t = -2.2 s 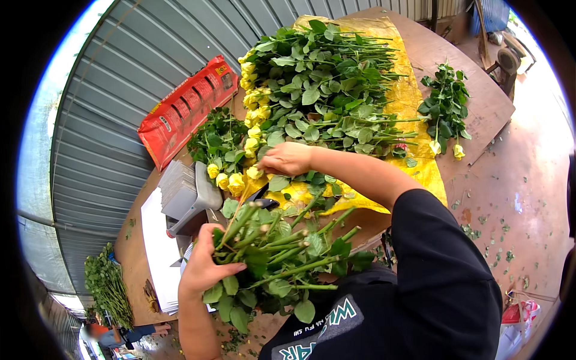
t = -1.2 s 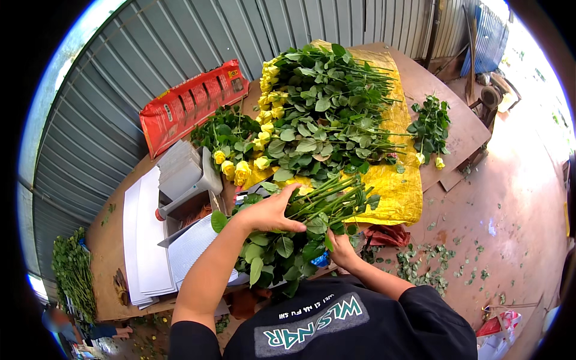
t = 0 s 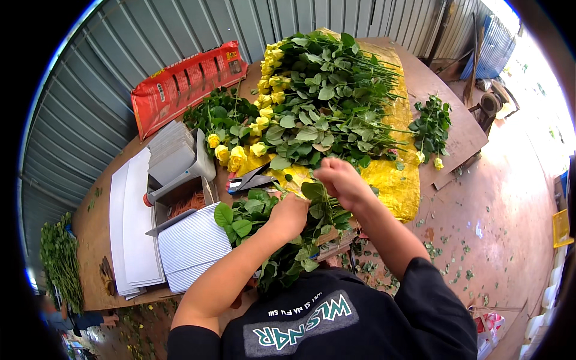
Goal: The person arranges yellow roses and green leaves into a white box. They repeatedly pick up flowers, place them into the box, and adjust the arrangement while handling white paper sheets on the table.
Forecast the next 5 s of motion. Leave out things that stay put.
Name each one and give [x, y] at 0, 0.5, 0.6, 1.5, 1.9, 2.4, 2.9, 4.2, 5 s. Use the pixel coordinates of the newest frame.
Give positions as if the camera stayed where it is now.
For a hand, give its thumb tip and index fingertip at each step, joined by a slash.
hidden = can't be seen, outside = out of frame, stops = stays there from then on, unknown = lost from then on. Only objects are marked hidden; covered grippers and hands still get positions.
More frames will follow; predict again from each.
rose bouquet wrapped in white corrugated paper: [252, 234] [247, 231] [246, 229] [251, 238] [251, 238] [251, 237] [254, 235] [146, 263] outside
left hand: [299, 221]/[302, 212] [281, 238]/[287, 214] [285, 233]/[292, 205] [296, 232]/[300, 218] [294, 229]/[296, 218] [296, 229]/[299, 219] [295, 240]/[301, 219] [165, 225]/[166, 225] [349, 356]/[364, 352]
right hand: [315, 173]/[331, 175] [294, 170]/[300, 172] [312, 215]/[314, 217] [347, 199]/[353, 195] [306, 200]/[309, 195] [300, 262]/[299, 255] [326, 253]/[322, 246] [141, 258]/[152, 260] outside

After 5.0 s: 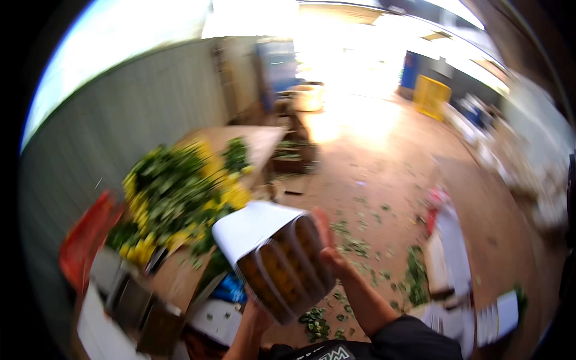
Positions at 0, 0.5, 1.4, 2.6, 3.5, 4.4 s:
rose bouquet wrapped in white corrugated paper: [270, 256] [439, 254] hidden hidden hidden hidden
small white card: hidden hidden hidden [119, 274] [105, 258] [101, 255]
long white corrugated paper sheet: [104, 333] [104, 333] [104, 333] [104, 333] [115, 349] hidden
left hand: [260, 281]/[276, 277] [422, 295]/[419, 262] outside outside outside unknown
right hand: [320, 248]/[313, 219] [440, 312]/[440, 300] [438, 278]/[437, 278] [124, 263]/[119, 257] [111, 241]/[111, 244] [114, 245]/[115, 252]

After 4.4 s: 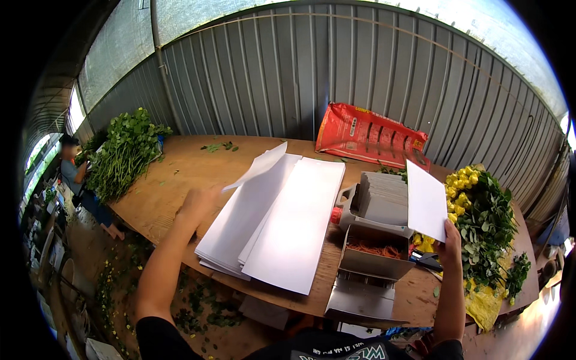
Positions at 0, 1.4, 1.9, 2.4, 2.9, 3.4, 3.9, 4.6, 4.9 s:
small white card: [426, 200] [314, 210] [362, 266] [354, 280] [346, 278] [352, 291] [351, 290] [352, 291] [354, 300]
long white corrugated paper sheet: [261, 166] [341, 256] [399, 257] [384, 259] [377, 267] [365, 267] [365, 271] [371, 271] [378, 268]
left hand: [215, 197]/[219, 193] [299, 211]/[305, 207] [351, 288]/[351, 280] [345, 297]/[340, 290] [347, 297]/[337, 290] [337, 299]/[332, 291] [334, 301]/[328, 294] [373, 261]/[373, 257] [376, 261]/[374, 258]
right hand: [449, 220]/[441, 224] [362, 226]/[369, 208] [419, 306]/[417, 303] [378, 286]/[374, 267] [375, 288]/[376, 268] [355, 328]/[353, 322] [353, 327]/[354, 325] [368, 299]/[363, 303] [457, 232]/[464, 223]

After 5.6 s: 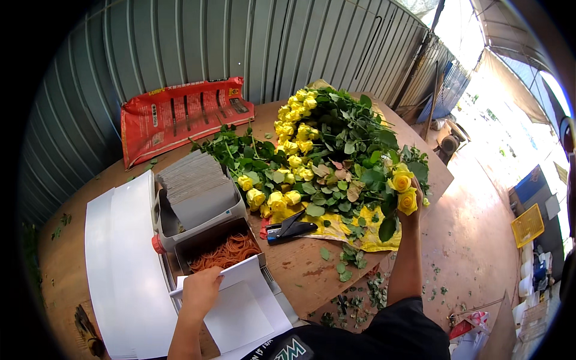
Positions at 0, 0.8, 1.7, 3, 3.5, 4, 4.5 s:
long white corrugated paper sheet: [229, 288] [211, 280] stops
pair of yellow roses: [404, 191] [361, 259] [349, 265] [221, 325] stops
single yellow rose: hidden hidden hidden hidden [336, 160] [344, 180] [243, 337]
left hand: [222, 279]/[216, 278] [312, 263]/[320, 253] [323, 266]/[327, 257] outside outside [190, 343]/[187, 341] [197, 342]/[196, 340]
right hand: [396, 189]/[400, 175] [352, 257]/[347, 241] [343, 266]/[332, 250] [267, 218]/[263, 220] [339, 164]/[340, 158] [355, 181]/[349, 167] [259, 338]/[256, 326]

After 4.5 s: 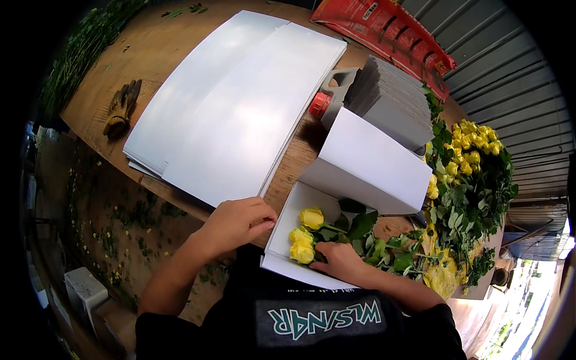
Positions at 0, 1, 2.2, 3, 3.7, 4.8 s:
single yellow rose: hidden hidden [489, 199] [307, 209] stops
left hand: [271, 225]/[270, 220] [295, 258]/[307, 240] [288, 253]/[295, 238] [295, 253]/[307, 238] [292, 248]/[299, 240] [301, 250]/[301, 238]
right hand: [314, 265]/[322, 253] [319, 238]/[332, 226] [485, 205]/[488, 201] [325, 218]/[327, 216] [433, 179]/[435, 173] [357, 215]/[360, 208]

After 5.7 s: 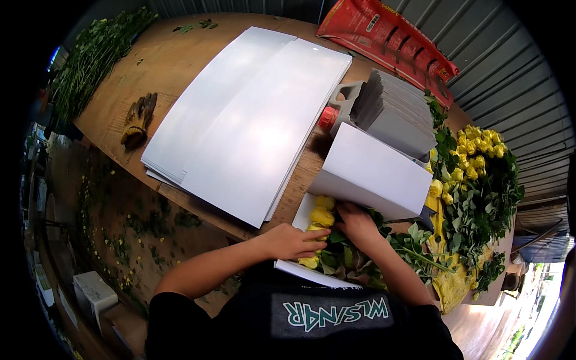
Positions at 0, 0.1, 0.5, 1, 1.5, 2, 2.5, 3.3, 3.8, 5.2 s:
long white paper sheet: [265, 130] [265, 130] [265, 130] [265, 130] [265, 130] [265, 130] [269, 113] [397, 144] [407, 140] [347, 162]
left hand: [312, 257]/[322, 245] [312, 255]/[323, 244] [275, 213]/[275, 209] [288, 240]/[279, 238] [290, 241]/[281, 238] [253, 217]/[252, 208] [251, 203]/[249, 201] [364, 124]/[375, 91] [355, 242]/[374, 214] [328, 262]/[339, 232]
right hand: [338, 227]/[339, 208] [338, 227]/[339, 208] [341, 226]/[343, 202] [326, 264]/[336, 252] [325, 262]/[332, 250] [333, 221]/[335, 217] [285, 192]/[276, 211] [377, 268]/[378, 267] [360, 275]/[369, 284] [480, 195]/[482, 195]

